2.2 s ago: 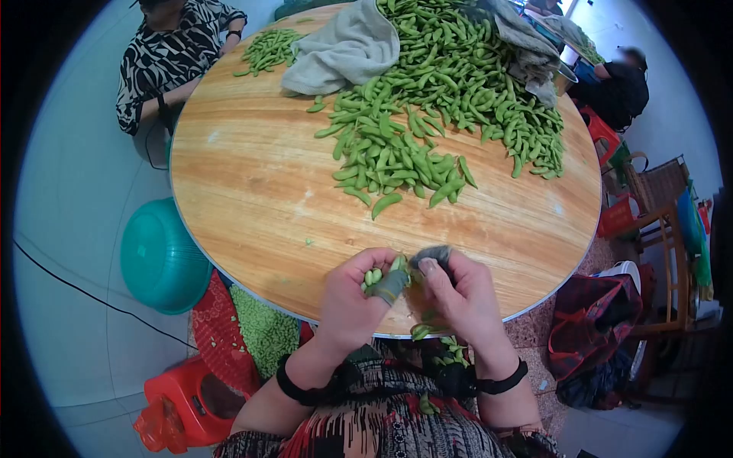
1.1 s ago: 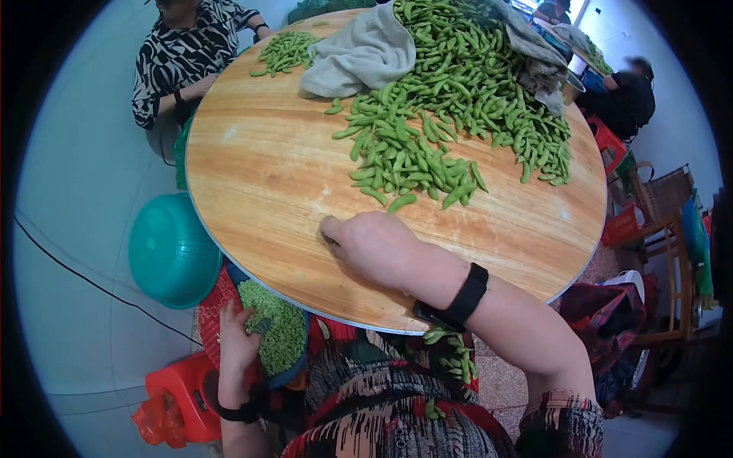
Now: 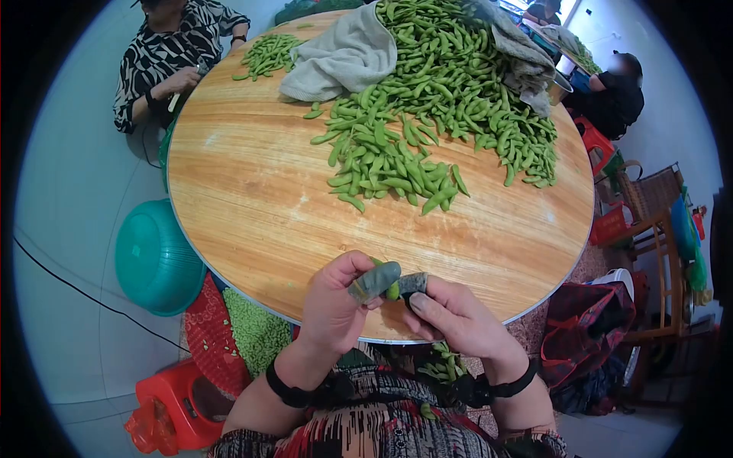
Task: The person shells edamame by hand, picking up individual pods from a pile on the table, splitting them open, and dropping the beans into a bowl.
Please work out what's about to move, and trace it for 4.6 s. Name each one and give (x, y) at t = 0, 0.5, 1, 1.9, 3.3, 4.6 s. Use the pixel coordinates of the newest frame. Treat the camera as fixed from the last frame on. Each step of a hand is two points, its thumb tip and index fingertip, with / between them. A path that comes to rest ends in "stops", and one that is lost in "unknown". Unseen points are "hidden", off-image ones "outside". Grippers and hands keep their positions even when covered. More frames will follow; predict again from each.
green edamame pod: (389, 286) (389, 299) (381, 281) (349, 256) hidden hidden
green edamame pod: (352, 202) (352, 202) (352, 202) (345, 201) (384, 269) (395, 280)
left hand: (379, 282)/(379, 268) (387, 292)/(393, 268) (365, 274)/(371, 256) (342, 272)/(352, 242) (393, 282)/(395, 271) (395, 305)/(409, 266)
right hand: (414, 297)/(407, 314) (405, 299)/(396, 315) (401, 293)/(393, 313) (365, 220)/(378, 218) (418, 290)/(412, 315) (425, 287)/(419, 301)

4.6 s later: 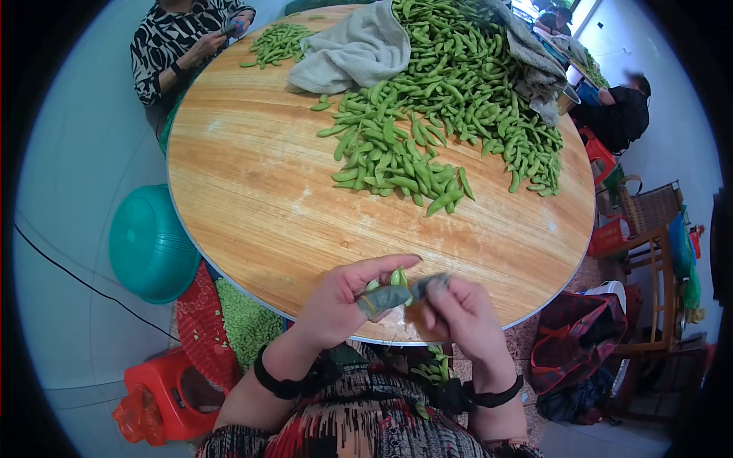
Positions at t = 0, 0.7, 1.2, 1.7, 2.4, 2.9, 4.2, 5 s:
green edamame pod: (399, 281) (404, 305) hidden hidden hidden hidden hidden hidden
green edamame pod: hidden hidden (455, 210) (423, 275) (429, 304) (411, 262) (410, 284) (418, 313)
handful of shelled beans: (372, 285) (366, 288) (364, 275) (404, 281) (396, 281) (390, 282) hidden hidden
left hand: (399, 306)/(415, 267) (389, 317)/(397, 292) (390, 278)/(392, 260) (431, 291)/(435, 261) (419, 301)/(427, 284) (420, 281)/(408, 241) (420, 290)/(431, 266) (419, 297)/(425, 281)
right hand: (428, 288)/(421, 302) (427, 286)/(426, 289) (466, 202)/(477, 205) (443, 293)/(437, 292) (442, 301)/(432, 314) (434, 279)/(429, 288) (441, 272)/(430, 271) (441, 279)/(435, 278)

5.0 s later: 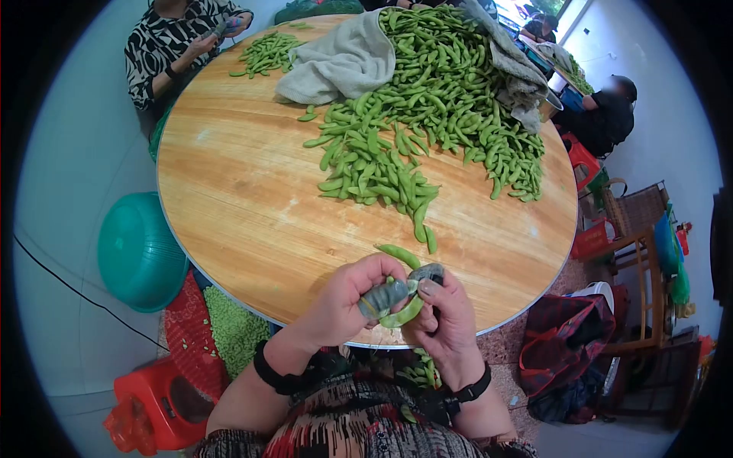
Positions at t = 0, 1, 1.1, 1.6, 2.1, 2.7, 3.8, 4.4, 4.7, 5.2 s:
green edamame pod: (399, 254) (394, 253) (398, 254) (393, 289) (392, 277) (391, 285) (391, 272) (396, 278) (391, 272) (376, 270)
handful of shelled beans: hidden (341, 292) hidden hidden hidden hidden (371, 275) hidden hidden hidden
left hand: (402, 300)/(408, 284) (353, 275)/(362, 256) (372, 282)/(379, 262) (387, 271)/(392, 265) (386, 253)/(397, 256) (385, 259)/(396, 276) (407, 280)/(401, 266) (390, 268)/(399, 260) (375, 261)/(390, 250) (389, 276)/(395, 253)
right hand: (424, 283)/(418, 282) (414, 266)/(423, 256) (412, 270)/(422, 258) (412, 294)/(404, 310) (418, 291)/(403, 317) (410, 292)/(398, 307) (410, 283)/(406, 295) (396, 299)/(408, 301) (395, 286)/(398, 292) (399, 280)/(400, 293)

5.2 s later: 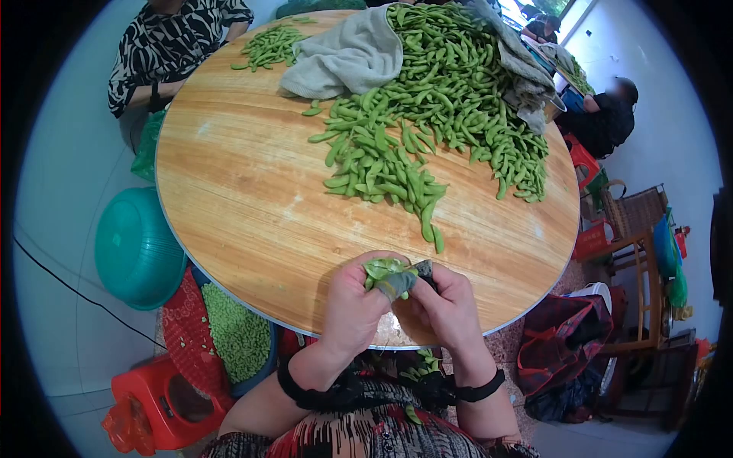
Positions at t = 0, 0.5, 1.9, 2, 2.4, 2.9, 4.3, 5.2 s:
green edamame pod: (385, 270) (386, 247) hidden hidden hidden hidden hidden hidden
green edamame pod: (438, 239) (438, 239) (406, 287) (408, 282) (412, 297) (385, 366) hidden hidden
green edamame pod: hidden hidden hidden hidden hidden hidden (452, 263) (419, 290)
handful of shelled beans: hidden (373, 289) (391, 294) (389, 291) (399, 301) (306, 296) hidden hidden
left hand: (399, 277)/(406, 254) (366, 252)/(387, 245) (420, 300)/(423, 284) (423, 295)/(421, 278) (413, 302)/(426, 260) (329, 307)/(324, 286) (432, 310)/(430, 284) (417, 314)/(421, 316)
right hand: (409, 281)/(409, 294) (399, 270)/(397, 268) (424, 300)/(421, 315) (431, 293)/(427, 308) (432, 287)/(425, 284) (401, 323)/(394, 328) (460, 282)/(471, 281) (444, 315)/(427, 317)

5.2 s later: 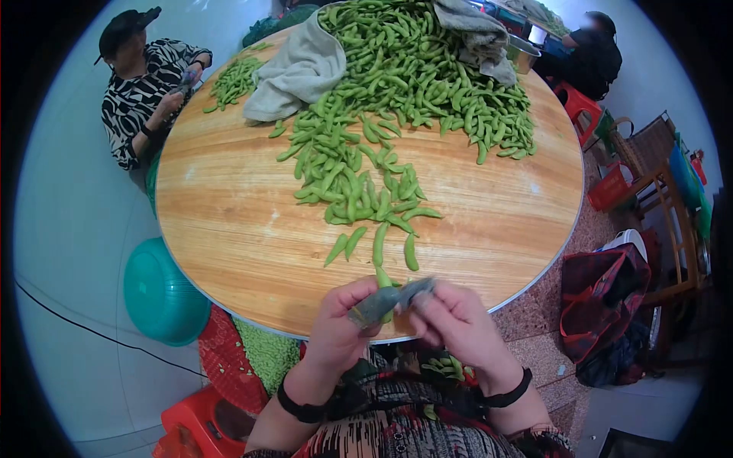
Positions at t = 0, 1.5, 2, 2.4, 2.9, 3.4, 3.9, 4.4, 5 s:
green edamame pod: (384, 279) (346, 302) hidden hidden hidden hidden hidden hidden hidden
green edamame pod: (410, 252) (410, 252) (410, 252) (410, 252) (410, 252) (410, 252) (380, 305) (390, 331) (375, 283)
small edamame pod piece: hidden (376, 285) (381, 283) (359, 313) (359, 309) hidden hidden hidden hidden
handful of shelled beans: hidden hidden (348, 343) hidden hidden hidden hidden hidden (338, 301)
left hand: (380, 305)/(388, 306) (368, 321)/(355, 292) (377, 354)/(376, 316) (353, 315)/(355, 299) (381, 333)/(375, 312) (374, 344)/(396, 316) (344, 312)/(349, 284) (354, 321)/(365, 311) (371, 296)/(369, 282)
right hand: (417, 301)/(403, 306) (379, 316)/(375, 322) (393, 298)/(408, 292) (379, 318)/(380, 339) (386, 317)/(379, 331) (400, 275)/(412, 268) (383, 311)/(380, 331) (381, 325)/(370, 336) (377, 294)/(388, 301)

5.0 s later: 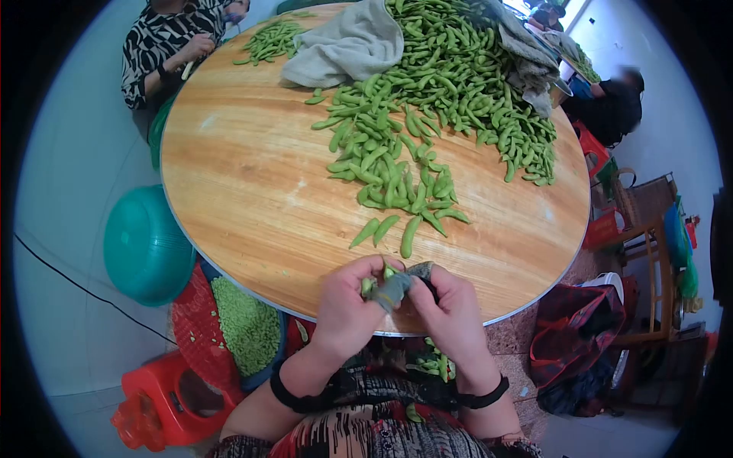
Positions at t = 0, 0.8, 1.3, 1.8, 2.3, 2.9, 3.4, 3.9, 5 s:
green edamame pod: (409, 236) (409, 236) (409, 236) (391, 234) (407, 235) stops
green edamame pod: (385, 229) (385, 229) (385, 229) (385, 251) (386, 277) (388, 272) (328, 256) hidden hidden
green edamame pod: (365, 232) (365, 232) (365, 232) (365, 232) (365, 232) (365, 232) (365, 232) (375, 257) (403, 275)
handful of shelled beans: (366, 286) hidden hidden hidden (342, 272) (363, 283) (325, 268) hidden (379, 289)
left hand: (403, 286)/(402, 272) (369, 275)/(381, 231) (353, 256)/(362, 225) (356, 259)/(370, 241) (377, 269)/(373, 251) (401, 282)/(394, 261) (315, 274)/(323, 246) (373, 295)/(376, 255) (408, 298)/(412, 289)
right hand: (408, 286)/(415, 294) (392, 246)/(401, 246) (428, 212)/(423, 217) (397, 240)/(398, 237) (406, 287)/(402, 312) (409, 281)/(404, 294) (372, 238)/(384, 239) (384, 273)/(382, 278) (420, 292)/(413, 304)

